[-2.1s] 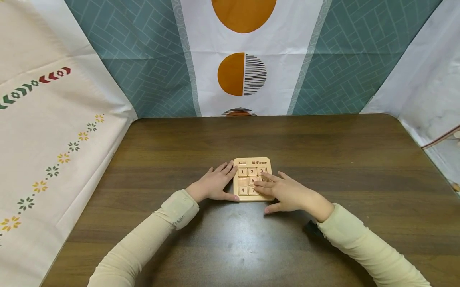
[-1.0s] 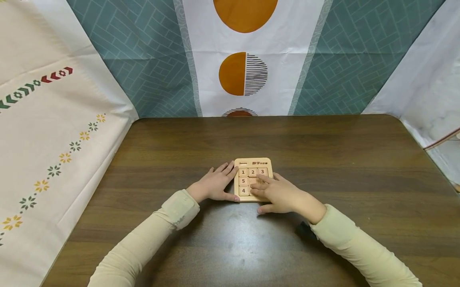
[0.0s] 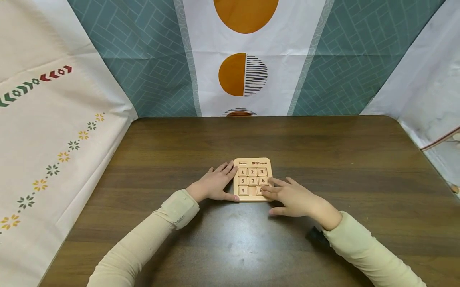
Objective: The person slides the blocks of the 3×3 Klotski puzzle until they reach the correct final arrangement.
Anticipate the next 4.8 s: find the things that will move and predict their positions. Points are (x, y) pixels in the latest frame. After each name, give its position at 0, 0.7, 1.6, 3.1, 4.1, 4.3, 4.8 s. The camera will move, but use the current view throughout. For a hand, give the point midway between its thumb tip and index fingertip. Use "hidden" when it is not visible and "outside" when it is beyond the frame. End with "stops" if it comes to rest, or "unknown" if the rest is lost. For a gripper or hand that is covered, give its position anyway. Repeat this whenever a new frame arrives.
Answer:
wooden number 7 tile: (253, 181) (253, 181) (253, 181) (253, 180) (263, 180) (263, 180) hidden
right hand: (263, 204) (257, 203) (264, 203) (254, 193) (266, 193) (267, 193) (252, 194)

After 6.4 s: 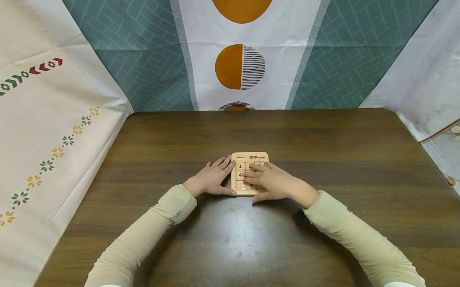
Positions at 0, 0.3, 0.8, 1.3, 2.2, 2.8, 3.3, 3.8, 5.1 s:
wooden number 5 tile: (250, 175) (250, 176) (250, 176) (250, 184) (251, 186) (251, 186) (251, 186) (251, 186) (261, 186)
wooden number 7 tile: hidden (261, 175) hidden hidden (251, 176) stops
wooden number 8 tile: (251, 186) (251, 185) (241, 185) stops
right hand: (246, 191) (253, 198) (246, 196) (251, 198) (251, 190) (261, 200) (260, 189) (263, 195) (261, 197)

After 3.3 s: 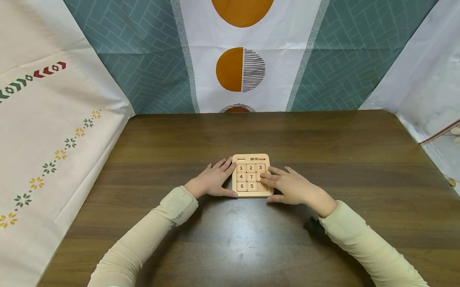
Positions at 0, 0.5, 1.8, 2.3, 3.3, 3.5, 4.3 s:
wooden number 5 tile: (252, 187) (252, 187) (262, 187) hidden hidden hidden (260, 178)
wooden number 6 tile: (262, 177) (261, 177) (261, 177) (261, 177) (254, 178) stops
wooden number 7 tile: (252, 177) (252, 177) (252, 177) (252, 183) (252, 187) stops
right hand: (261, 190) (264, 196) (263, 198) (251, 197) (253, 191) (250, 192) (260, 190)

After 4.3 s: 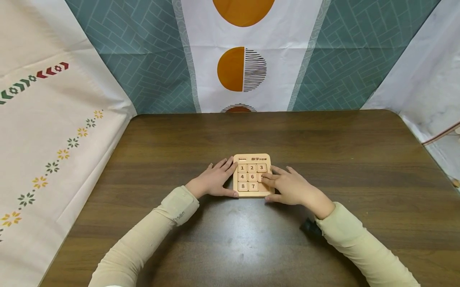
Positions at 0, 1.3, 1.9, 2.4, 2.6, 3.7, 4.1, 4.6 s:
wooden number 5 tile: (262, 177) (262, 177) (262, 177) (262, 177) (255, 176) (263, 176) (258, 176) (252, 177)
wooden number 6 tile: (252, 177) (252, 177) (253, 187) stops
wooden number 7 tile: (253, 187) (261, 186) stops
right hand: (261, 190) (257, 193) (255, 203) (263, 190) (257, 190) (265, 189) (259, 189) (258, 192)

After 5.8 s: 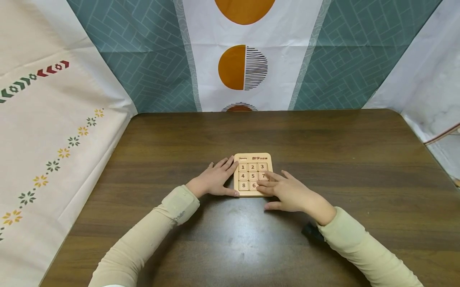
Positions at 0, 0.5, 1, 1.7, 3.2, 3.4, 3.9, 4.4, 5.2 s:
wooden number 5 tile: (253, 176) (253, 176) (253, 176) (253, 176) (254, 176) (248, 176) (243, 176) stops
wooden number 6 tile: (254, 186) (254, 185) (254, 185) hidden hidden hidden (265, 185) stops
wooden number 8 tile: (244, 186) (244, 186) (244, 186) (244, 185) (255, 185) (255, 185) (255, 185) (255, 185) (254, 176)
right hand: (258, 199) (256, 195) (255, 198) (247, 198) (252, 190) (247, 190) (256, 186) (263, 187) (255, 187)

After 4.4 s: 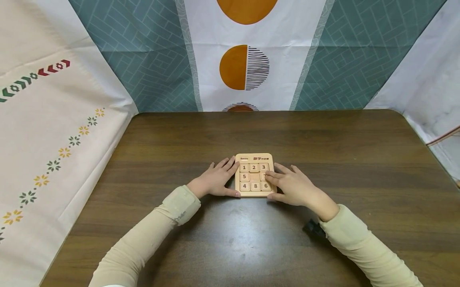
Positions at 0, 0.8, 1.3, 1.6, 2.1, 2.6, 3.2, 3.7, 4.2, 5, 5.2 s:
wooden number 6 tile: (266, 186) (266, 186) (260, 187) (255, 186) stops
wooden number 7 tile: (264, 176) (264, 176) (264, 176) (264, 176) (265, 177) (265, 186) stops
wooden number 8 tile: (256, 186) (255, 177) (255, 177) (255, 177) (255, 177) (255, 177) (255, 176) (259, 176) (263, 176) hidden hidden
right hand: (264, 188) (255, 188) (260, 201) (256, 199) (266, 190) (267, 199) (257, 191) unknown

